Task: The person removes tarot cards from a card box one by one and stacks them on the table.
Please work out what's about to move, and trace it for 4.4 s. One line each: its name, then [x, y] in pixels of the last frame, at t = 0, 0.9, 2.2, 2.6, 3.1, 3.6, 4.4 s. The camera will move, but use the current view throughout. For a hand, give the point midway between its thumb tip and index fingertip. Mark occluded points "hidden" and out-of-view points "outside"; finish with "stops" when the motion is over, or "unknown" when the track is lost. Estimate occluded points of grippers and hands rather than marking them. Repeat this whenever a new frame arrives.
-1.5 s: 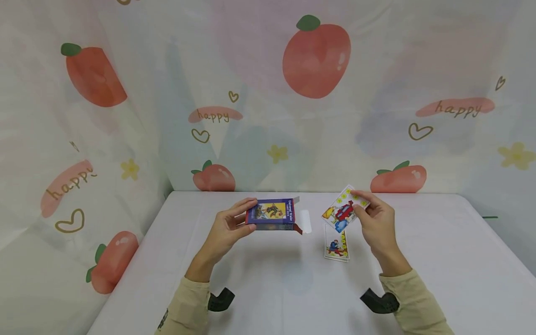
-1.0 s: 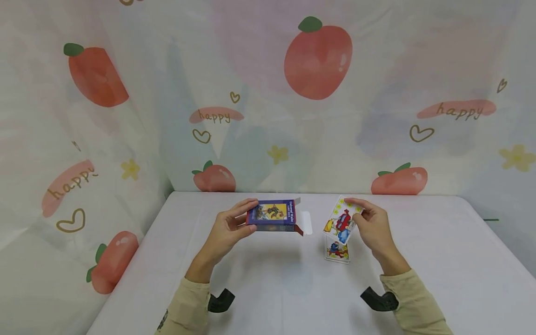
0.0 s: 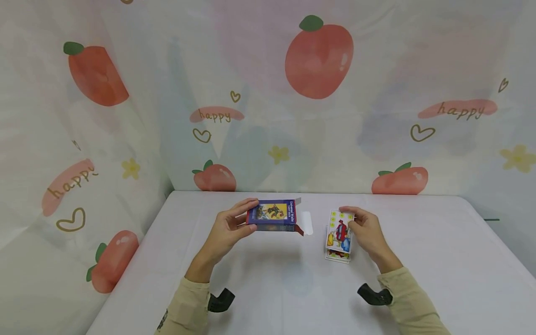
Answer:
tarot card with red-robed figure: [340, 232] [339, 241] [333, 240] stops
right hand: [354, 214] [350, 225] [350, 219] [346, 212] [333, 209] [316, 222] [313, 224]

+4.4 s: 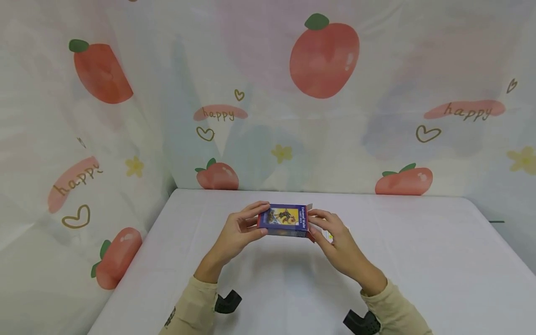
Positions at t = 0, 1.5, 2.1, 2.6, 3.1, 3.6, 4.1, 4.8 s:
blue tarot card box: [285, 219] [281, 216] [279, 215] [274, 211] [272, 208] stops
tarot card with knight on horse: hidden [311, 221] [313, 219] [322, 211] [337, 207] [347, 208] [349, 214] [345, 219]
left hand: [280, 218] [275, 216] [274, 215] [270, 212] [268, 210] stops
right hand: [317, 224] [324, 222] [329, 217] [347, 206] [362, 198] [366, 198] [364, 201] [361, 206]

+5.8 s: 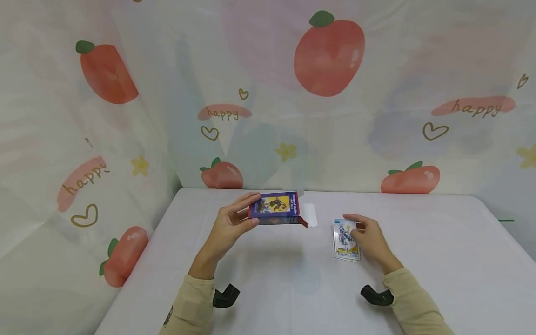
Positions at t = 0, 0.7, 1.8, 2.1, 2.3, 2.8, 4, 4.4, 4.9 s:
blue tarot card box: [276, 207] [277, 208] [277, 208] [277, 209] [277, 209] [278, 211] [282, 214] stops
right hand: [357, 223] [357, 228] [359, 221] [357, 215] [355, 212] [346, 208] [320, 221] [317, 224] [317, 225]

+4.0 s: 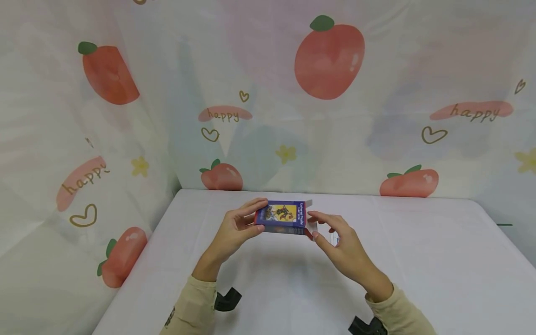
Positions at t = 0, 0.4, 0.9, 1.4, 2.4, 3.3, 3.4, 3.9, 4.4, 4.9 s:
blue tarot card box: [281, 216] [283, 217] [282, 216] [281, 215] [276, 211] [273, 210] stops
tarot card with colorful wheel: hidden hidden hidden [309, 221] [312, 215] [322, 206] [322, 206] [338, 205] [343, 212] [347, 221]
left hand: [277, 215] [278, 216] [277, 215] [276, 214] [272, 211] [269, 210] stops
right hand: [319, 223] [317, 226] [317, 227] [319, 225] [329, 217] [350, 206] [351, 206] [366, 201] stops

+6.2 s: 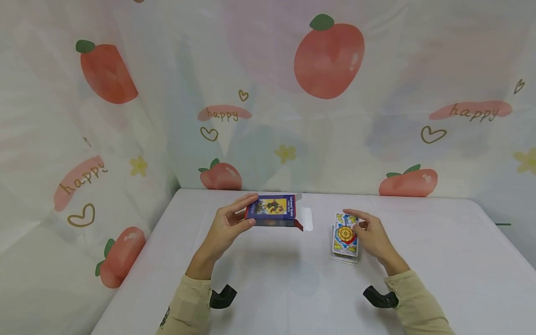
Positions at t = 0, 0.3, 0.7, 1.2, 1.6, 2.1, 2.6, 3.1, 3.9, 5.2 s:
blue tarot card box: [273, 209] [273, 210] [273, 210] [273, 211] [273, 210] [273, 210] [273, 211] [266, 212] [262, 228] [258, 237]
right hand: [358, 217] [356, 222] [356, 226] stops

